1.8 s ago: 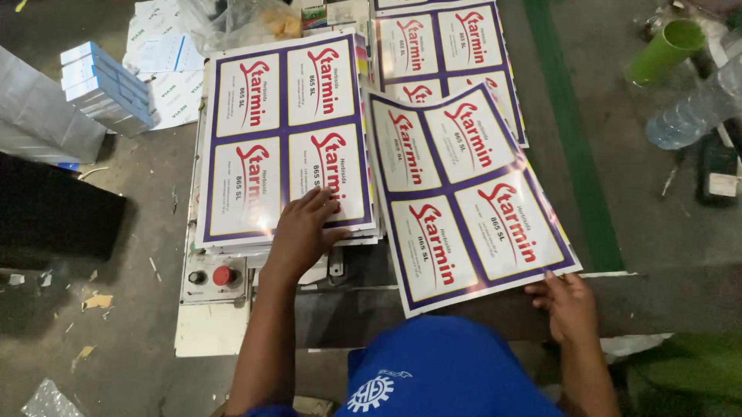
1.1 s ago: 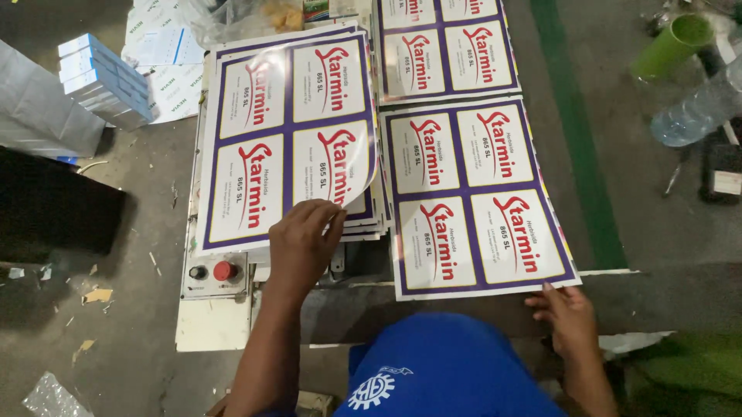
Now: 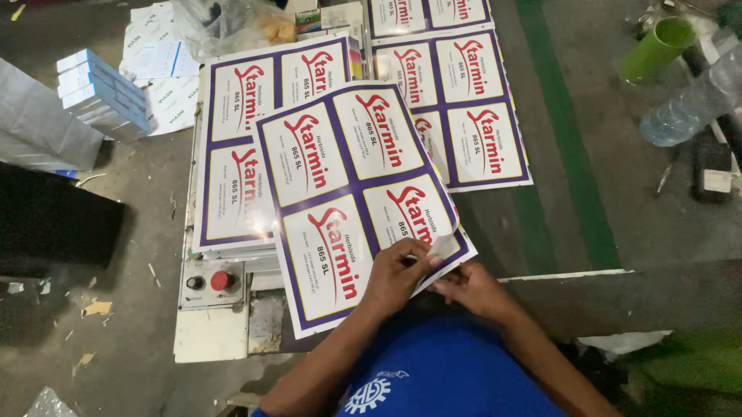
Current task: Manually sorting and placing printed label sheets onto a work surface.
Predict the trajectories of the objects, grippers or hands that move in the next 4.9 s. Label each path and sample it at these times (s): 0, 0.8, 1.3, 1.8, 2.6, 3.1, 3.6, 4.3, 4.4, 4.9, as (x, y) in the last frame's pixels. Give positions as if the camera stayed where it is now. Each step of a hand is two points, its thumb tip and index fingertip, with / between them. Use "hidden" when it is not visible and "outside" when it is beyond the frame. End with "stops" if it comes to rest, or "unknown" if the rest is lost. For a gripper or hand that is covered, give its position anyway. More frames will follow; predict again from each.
Starmin label sheet: (357, 197) (211, 133) (294, 110) (330, 168) (468, 198) (480, 209) (461, 175) (451, 115) stops
Starmin label sheet: hidden (477, 199) (465, 188) (440, 62) stops
Starmin label sheet: (255, 122) (255, 122) (255, 122) (255, 122) (255, 122) (255, 122) (255, 122) (255, 122) (255, 122) (284, 139)
left hand: (436, 258)/(431, 259) (54, 172)/(60, 183) (261, 193)/(255, 197) (385, 243)/(384, 231) (598, 334)/(627, 322) unknown
right hand: (439, 284)/(433, 267) (545, 276)/(543, 271) (529, 270)/(523, 265) (508, 242)/(501, 239) (536, 280)/(532, 272) (563, 295)/(560, 286) (540, 250)/(538, 245) (509, 265)/(504, 253) (501, 262)/(495, 249) (478, 265)/(472, 253)

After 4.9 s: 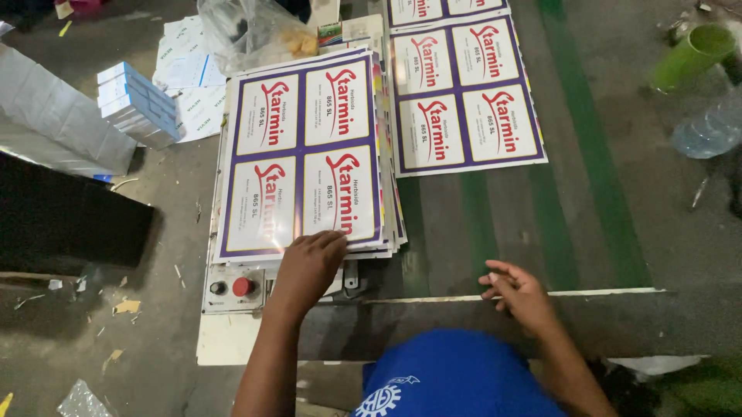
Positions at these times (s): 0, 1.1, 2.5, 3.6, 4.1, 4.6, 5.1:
Starmin label sheet: (301, 153) (386, 145) outside stops
Starmin label sheet: hidden (268, 171) (292, 144) (488, 155) (462, 120) outside outside
Starmin label sheet: hidden hidden (333, 200) (341, 152) (308, 157) (317, 163) (396, 168)
left hand: (341, 256)/(342, 243) (440, 264)/(442, 237) (273, 224)/(271, 220) (349, 250)/(321, 226) (342, 274)/(318, 238) (351, 258)/(349, 248) (423, 272)/(417, 250)
right hand: (494, 276)/(488, 264) (448, 234)/(435, 238) (495, 191)/(493, 181) (558, 231)/(555, 228) (522, 193)/(519, 188) (488, 214)/(482, 205) (485, 243)/(480, 238)

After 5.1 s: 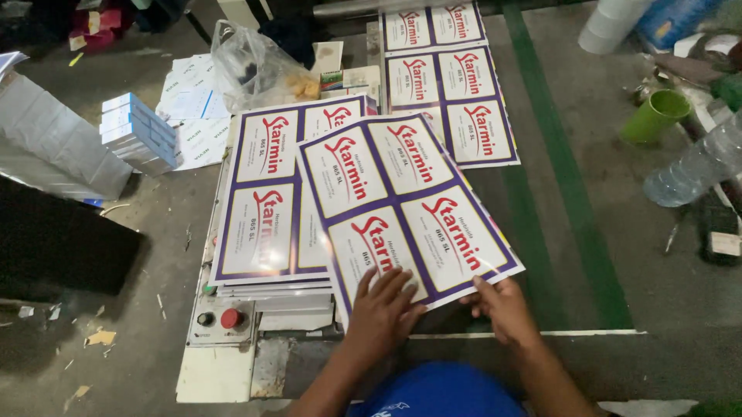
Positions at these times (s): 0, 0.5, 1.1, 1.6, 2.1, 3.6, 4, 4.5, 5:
Starmin label sheet: (398, 206) (475, 211) (463, 174) (469, 124) (469, 124) (469, 124) (469, 124) hidden hidden
Starmin label sheet: (274, 182) (274, 182) (309, 179) (308, 171) (379, 194) (459, 148) stops
Starmin label sheet: hidden hidden hidden (336, 213) (336, 213) (303, 182) (377, 215) (467, 217) (472, 219)
Starmin label sheet: hidden hidden hidden hidden hidden hidden (269, 183) (269, 183) (304, 181)
left hand: (416, 306)/(411, 283) (348, 280)/(340, 259) (330, 273)/(332, 266) (290, 228)/(283, 229) (427, 291)/(425, 275) (333, 268)/(328, 267) (443, 308)/(435, 305) (359, 280)/(348, 254) (338, 270)/(336, 264)
right hand: (476, 279)/(471, 274) (532, 291)/(529, 289) (509, 245)/(505, 241) (498, 271)/(496, 259) (439, 284)/(429, 272) (506, 267)/(502, 257) (457, 300)/(448, 291) (535, 300)/(532, 294) (535, 306)/(532, 300)

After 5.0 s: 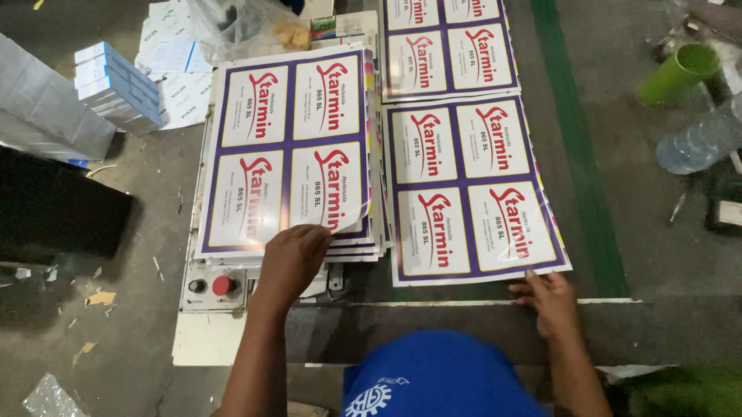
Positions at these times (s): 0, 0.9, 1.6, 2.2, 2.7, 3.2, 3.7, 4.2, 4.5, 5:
Starmin label sheet: (468, 188) (455, 50) (455, 50) (455, 50) (455, 50) (455, 50) hidden hidden hidden hidden
Starmin label sheet: (289, 149) (365, 189) (481, 205) (471, 195) (461, 61) stops
Starmin label sheet: hidden (246, 149) (246, 149) (290, 141) (300, 151) (391, 188) (477, 208) (489, 216) (473, 196) (469, 152)
Starmin label sheet: hidden hidden hidden hidden hidden (278, 153) (278, 153) (308, 148) (299, 157) (278, 184)
left hand: (329, 242)/(327, 236) (442, 285)/(437, 274) (335, 250)/(328, 225) (326, 237)/(324, 230) (343, 243)/(340, 240) (444, 286)/(441, 272) (344, 248)/(336, 222) (319, 223)/(317, 223) (324, 222)/(314, 225) (306, 222)/(302, 216)
right hand: (530, 272)/(527, 267) (458, 271)/(450, 259) (555, 288)/(554, 280) (526, 275)/(523, 267) (506, 270)/(501, 260) (473, 264)/(465, 258) (550, 290)/(545, 283) (555, 305)/(549, 298) (527, 273)/(521, 269) (521, 263)/(518, 250)

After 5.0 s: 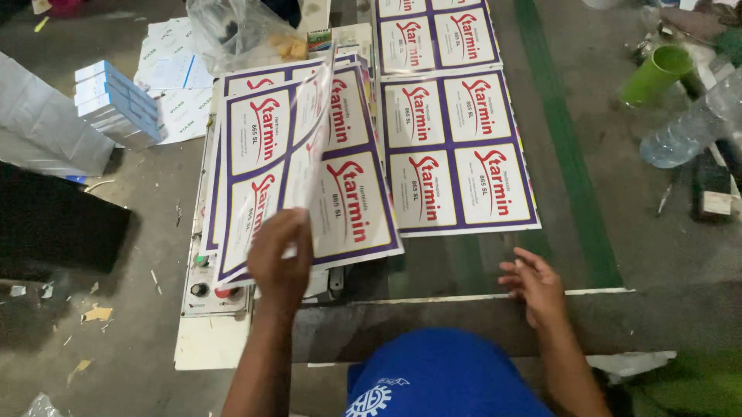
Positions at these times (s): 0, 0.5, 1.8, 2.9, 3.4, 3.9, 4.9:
Starmin label sheet: (282, 168) (389, 185) (461, 184) (453, 74) stops
Starmin label sheet: (345, 180) (296, 207) (303, 175) (448, 218) (508, 220) (509, 204) (423, 29)
Starmin label sheet: hidden (259, 153) (259, 153) (259, 153) (296, 145) (296, 146) (269, 123)
left hand: (306, 222)/(301, 216) (443, 277)/(438, 257) (335, 254)/(332, 245) (356, 241)/(347, 216) (333, 231)/(333, 222) (318, 211)/(305, 215) (318, 220)/(316, 212)
right hand: (517, 262)/(514, 249) (467, 257)/(460, 248) (522, 253)/(520, 250) (524, 278)/(523, 273) (558, 304)/(557, 299) (547, 295)/(548, 285) (485, 226)/(481, 221)

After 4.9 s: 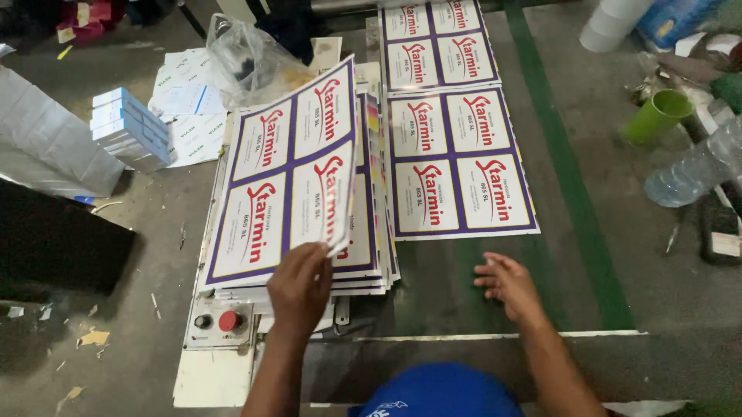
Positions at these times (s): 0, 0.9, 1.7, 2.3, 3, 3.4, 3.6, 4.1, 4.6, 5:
Starmin label sheet: (290, 168) (369, 203) (459, 208) (453, 106) stops
Starmin label sheet: hidden (287, 185) (287, 185) (299, 188) (350, 216) (399, 210) (449, 209) (466, 188) (456, 140) (456, 140)
Starmin label sheet: hidden hidden hidden hidden (265, 193) (265, 193) (265, 193) (307, 178) (310, 178) (363, 220)
left hand: (328, 255)/(326, 248) (395, 280)/(389, 264) (341, 273)/(336, 261) (311, 253)/(302, 256) (392, 269)/(389, 267) (426, 300)/(424, 281) (377, 278)/(365, 256) (339, 275)/(339, 267) (337, 270)/(335, 262) (437, 307)/(435, 291)
right hand: (490, 262)/(485, 256) (450, 277)/(443, 276) (540, 281)/(537, 279) (512, 264)/(513, 253) (430, 285)/(420, 267) (469, 280)/(463, 270) (514, 283)/(514, 274) (521, 260)/(520, 256) (504, 241)/(499, 238) (450, 301)/(439, 289)

